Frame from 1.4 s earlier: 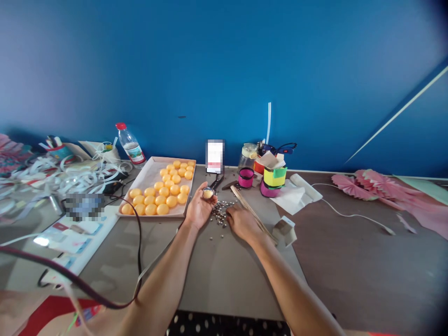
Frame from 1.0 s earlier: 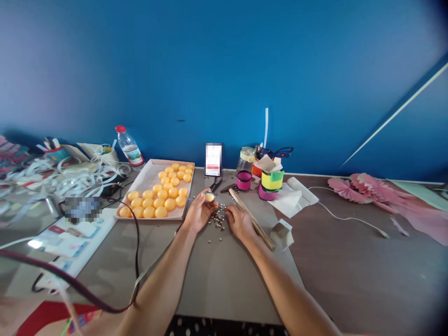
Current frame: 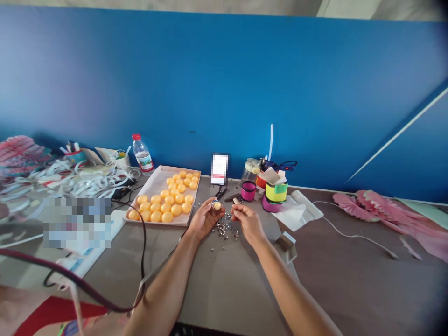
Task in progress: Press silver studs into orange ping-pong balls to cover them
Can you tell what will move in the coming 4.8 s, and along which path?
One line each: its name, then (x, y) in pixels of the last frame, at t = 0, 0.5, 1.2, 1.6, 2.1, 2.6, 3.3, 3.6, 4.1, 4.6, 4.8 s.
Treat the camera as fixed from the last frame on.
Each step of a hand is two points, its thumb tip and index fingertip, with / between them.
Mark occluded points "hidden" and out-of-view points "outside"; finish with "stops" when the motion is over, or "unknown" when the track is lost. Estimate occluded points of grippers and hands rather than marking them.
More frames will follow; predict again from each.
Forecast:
right hand: (234, 211)/(233, 208) (226, 201)/(226, 199) (223, 205)/(223, 206) (223, 207)/(223, 208) (222, 209)/(225, 210) (222, 207)/(225, 210) (223, 215)/(220, 219) (225, 207)/(223, 210) (223, 207)/(222, 210) stops

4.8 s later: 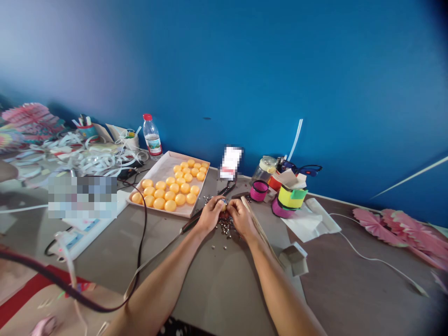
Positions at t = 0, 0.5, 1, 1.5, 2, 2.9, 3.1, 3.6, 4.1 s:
left hand: (226, 201)/(226, 199) (218, 195)/(222, 195) (218, 194)/(221, 195) (217, 194)/(221, 195) (223, 199)/(225, 194) (225, 201)/(227, 196) (225, 202)/(228, 197) (221, 196)/(222, 192) (218, 194)/(221, 194)
right hand: (228, 205)/(228, 208) (226, 213)/(223, 209) (227, 209)/(223, 211) (225, 213)/(221, 214) unknown

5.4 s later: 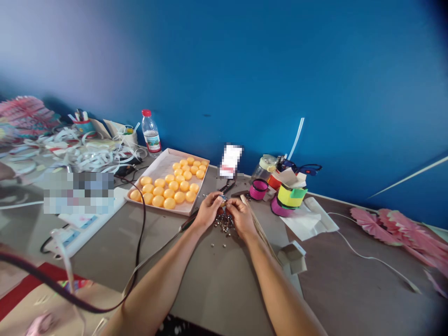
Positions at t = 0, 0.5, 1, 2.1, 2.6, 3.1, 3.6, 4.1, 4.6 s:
left hand: (223, 197)/(223, 195) (222, 198)/(224, 196) (222, 199)/(224, 196) (216, 192)/(219, 194) (217, 191)/(220, 193) (217, 192)/(221, 195) (221, 195)/(221, 198) (224, 196)/(221, 198) (216, 190)/(218, 198)

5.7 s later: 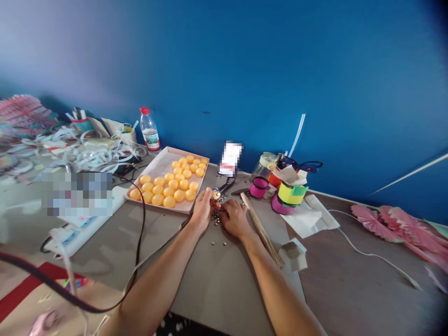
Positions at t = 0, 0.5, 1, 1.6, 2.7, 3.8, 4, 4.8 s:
left hand: (211, 187)/(214, 194) (210, 186)/(214, 194) (214, 188)/(216, 196) (218, 190)/(218, 198) (214, 187)/(216, 194) (217, 189)/(217, 196) stops
right hand: (222, 212)/(219, 210) (229, 209)/(224, 208) (230, 199)/(229, 202) (226, 201)/(226, 202) (235, 196)/(236, 198) (226, 201)/(229, 202) (225, 202)/(227, 201) (224, 202)/(225, 203)

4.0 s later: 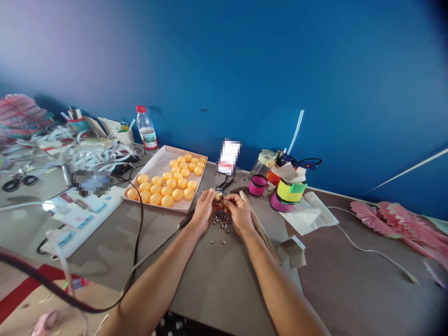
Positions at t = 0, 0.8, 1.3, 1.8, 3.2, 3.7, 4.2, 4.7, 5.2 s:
orange ping-pong ball with silver studs: (218, 196) (219, 196) (220, 198) (216, 193) (210, 191) stops
wooden-handled hammer: (259, 224) (259, 224) (259, 224) (259, 224) (244, 214) (243, 214) (243, 214) (262, 221) (265, 224)
left hand: (216, 188)/(216, 196) (217, 190)/(218, 198) (220, 191)/(219, 198) (213, 186)/(215, 193) (206, 186)/(209, 183) stops
right hand: (223, 200)/(225, 200) (223, 200)/(224, 201) (223, 201)/(228, 204) (234, 197)/(234, 196) (232, 198)/(227, 191) (231, 199)/(224, 192) (232, 198)/(226, 192) (247, 200)/(244, 196) (232, 205)/(231, 201)

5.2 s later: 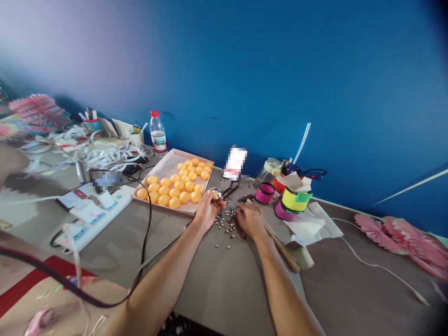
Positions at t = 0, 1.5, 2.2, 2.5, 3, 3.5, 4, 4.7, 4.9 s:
orange ping-pong ball with silver studs: (216, 195) (224, 198) (227, 200) (228, 199) (228, 200) (221, 196) (221, 196) (225, 198) (226, 198)
left hand: (212, 187)/(216, 188) (223, 194)/(224, 192) (227, 196)/(226, 195) (227, 197)/(227, 196) (227, 196)/(227, 198) (219, 190)/(221, 194) (218, 190)/(221, 193) (224, 194)/(225, 194) (225, 194)/(225, 194)

